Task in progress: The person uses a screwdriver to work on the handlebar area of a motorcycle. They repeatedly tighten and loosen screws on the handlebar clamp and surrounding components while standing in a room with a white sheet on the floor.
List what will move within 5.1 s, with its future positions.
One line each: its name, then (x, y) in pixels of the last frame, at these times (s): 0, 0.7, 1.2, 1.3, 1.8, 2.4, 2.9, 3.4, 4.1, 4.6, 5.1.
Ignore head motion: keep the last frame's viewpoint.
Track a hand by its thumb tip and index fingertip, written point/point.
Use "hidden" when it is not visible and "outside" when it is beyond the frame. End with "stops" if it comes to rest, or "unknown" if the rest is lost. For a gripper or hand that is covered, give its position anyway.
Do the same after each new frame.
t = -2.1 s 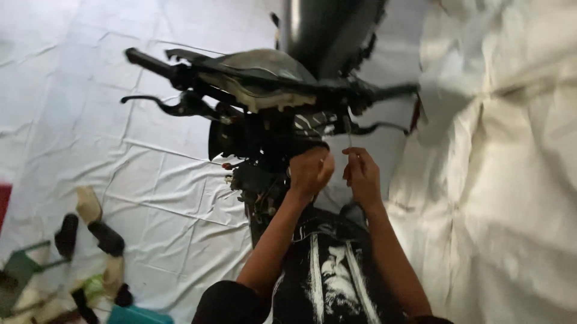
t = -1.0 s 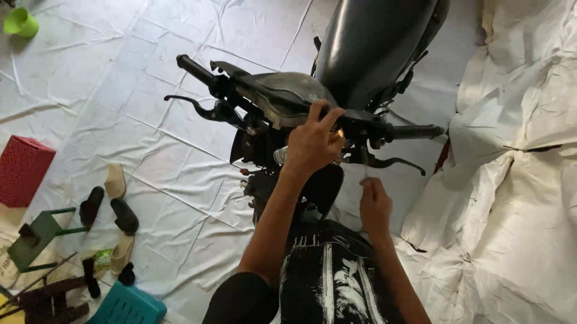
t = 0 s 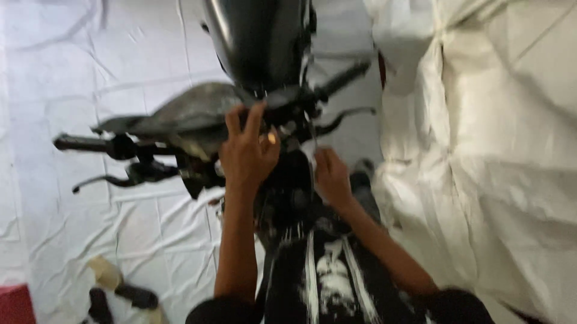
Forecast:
thin brush-like hand tool: (316, 144) (313, 147) (319, 149) (317, 148) (319, 150) (315, 150) (317, 151) (333, 142) (348, 135) (350, 135) (340, 132)
small clear bottle with gold cap: (270, 140) (263, 147) (259, 149) (258, 148) (257, 149) stops
left hand: (272, 133)/(263, 104) (268, 135)/(258, 108) (265, 136)/(253, 109) (265, 137)/(253, 109) (265, 139)/(252, 111) (260, 135)/(251, 109) stops
right hand: (319, 152)/(315, 163) (314, 156)/(306, 167) (323, 164)/(320, 160) (325, 161)/(315, 163) (327, 162)/(322, 167) (318, 163)/(316, 169) (320, 162)/(318, 165) (341, 153)/(333, 157) (350, 143)/(342, 149) (345, 140)/(336, 146) (332, 139)/(326, 142)

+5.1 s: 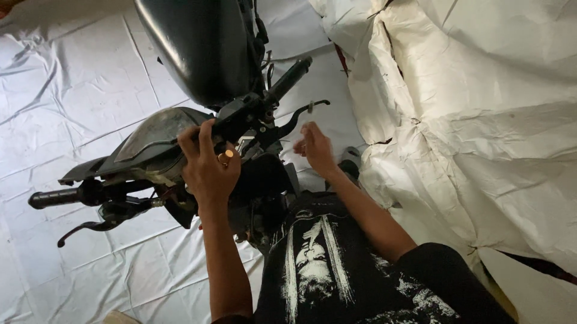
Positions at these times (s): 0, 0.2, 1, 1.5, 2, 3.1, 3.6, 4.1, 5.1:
thin brush-like hand tool: (310, 120) (318, 118) (313, 119) (300, 138) (290, 146) (314, 123) (309, 132) (320, 119) (301, 128)
small clear bottle with gold cap: (226, 157) (224, 158) (224, 156) (226, 154) (227, 158) hidden hidden hidden (227, 169)
right hand: (304, 128)/(301, 133) (312, 124)/(304, 133) (320, 125)/(314, 135) (308, 143)/(306, 149) (291, 157)/(291, 166) (314, 132)/(314, 141) (315, 145)/(311, 150) (327, 130)/(321, 131) (305, 141)/(301, 145)

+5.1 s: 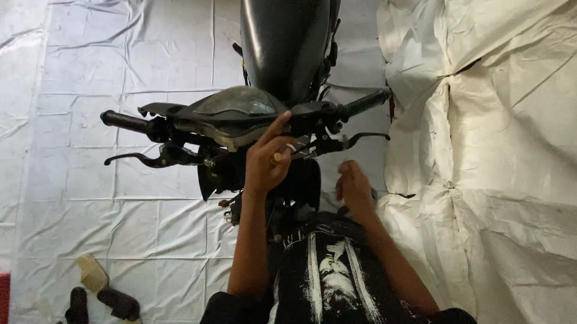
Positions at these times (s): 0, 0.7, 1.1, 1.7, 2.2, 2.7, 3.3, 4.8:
thin brush-like hand tool: (346, 156) (340, 165) (334, 165) (344, 167) (335, 166) (326, 163) (337, 165) (344, 168)
small clear bottle with gold cap: (277, 158) (276, 159) (280, 160) (289, 164) (293, 162) (289, 161) (283, 168) (282, 169)
left hand: (284, 145)/(298, 148) (285, 149)/(296, 148) (290, 155)/(296, 150) (296, 161)/(301, 156) (299, 161)/(303, 154) (296, 159)/(301, 152) stops
right hand: (345, 168)/(338, 171) (341, 178)/(332, 180) (337, 178)/(329, 180) (343, 177)/(337, 182) (340, 179)/(332, 182) (330, 183)/(331, 184) (343, 172)/(337, 180) (343, 183)/(342, 178)

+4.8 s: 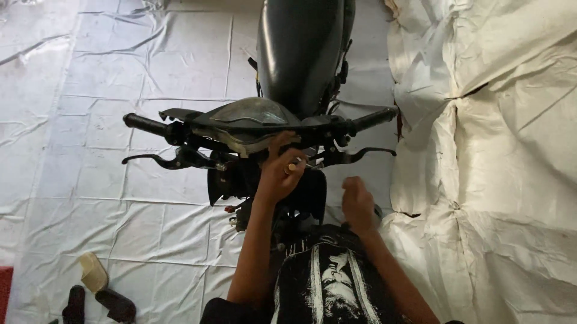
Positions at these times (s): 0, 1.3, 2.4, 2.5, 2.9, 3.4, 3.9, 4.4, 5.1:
right hand: (349, 188)/(347, 184) (350, 188)/(345, 189) (351, 183)/(346, 189) (344, 195)/(340, 198) (360, 189)/(353, 189) (340, 196)/(337, 195) (345, 184)/(341, 191) (352, 183)/(349, 187) (341, 192)/(338, 196)

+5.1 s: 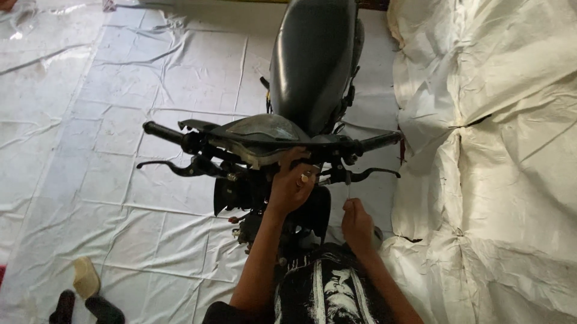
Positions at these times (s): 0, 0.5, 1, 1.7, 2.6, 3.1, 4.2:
thin brush-like hand tool: (349, 193) (350, 195) (359, 191) (348, 193) (348, 190) (354, 189) (339, 183)
small clear bottle with gold cap: (304, 179) (305, 182) (303, 180) (305, 180) (310, 241) (293, 205) hidden
left hand: (315, 175)/(315, 170) (315, 178)/(315, 176) (314, 176)/(314, 173) (316, 175)/(316, 171) (296, 206)/(314, 229) (297, 189)/(302, 211) (305, 194)/(308, 216)
right hand: (348, 209)/(345, 213) (351, 206)/(347, 209) (360, 201)/(355, 207) (346, 209)/(345, 209) (346, 200)/(345, 209) (353, 199)/(353, 206) (344, 192)/(346, 196)

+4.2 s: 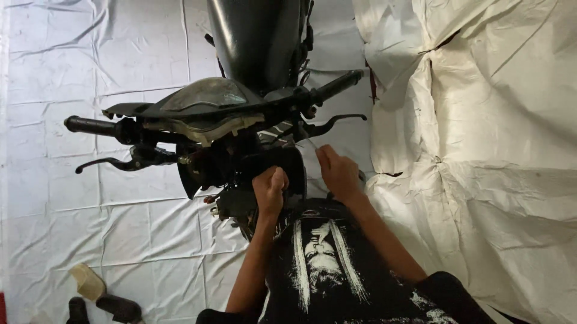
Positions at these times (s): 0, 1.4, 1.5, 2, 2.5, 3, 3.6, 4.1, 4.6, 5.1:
thin brush-like hand tool: (313, 144) (313, 145) (326, 142) (317, 141) (337, 131) (331, 127) (321, 118) (329, 120) (327, 123) (334, 124)
small clear bottle with gold cap: hidden hidden hidden hidden hidden hidden (303, 154) (292, 158) (287, 156) (265, 165)
left hand: (275, 165)/(283, 186) (283, 166)/(288, 189) (285, 165)/(288, 187) (291, 158)/(292, 184) (306, 153)/(305, 166) (314, 141)/(309, 158) (309, 139)/(313, 161) (302, 140)/(291, 148) (294, 141)/(293, 147) (273, 147)/(271, 160)
right hand: (319, 152)/(323, 156) (315, 153)/(311, 159) (325, 152)/(325, 158) (325, 147)/(322, 150) (343, 134)/(342, 136) (339, 126)/(343, 130) (327, 116)/(334, 126) (337, 113)/(344, 120) (332, 117)/(338, 124) (339, 117)/(346, 125)

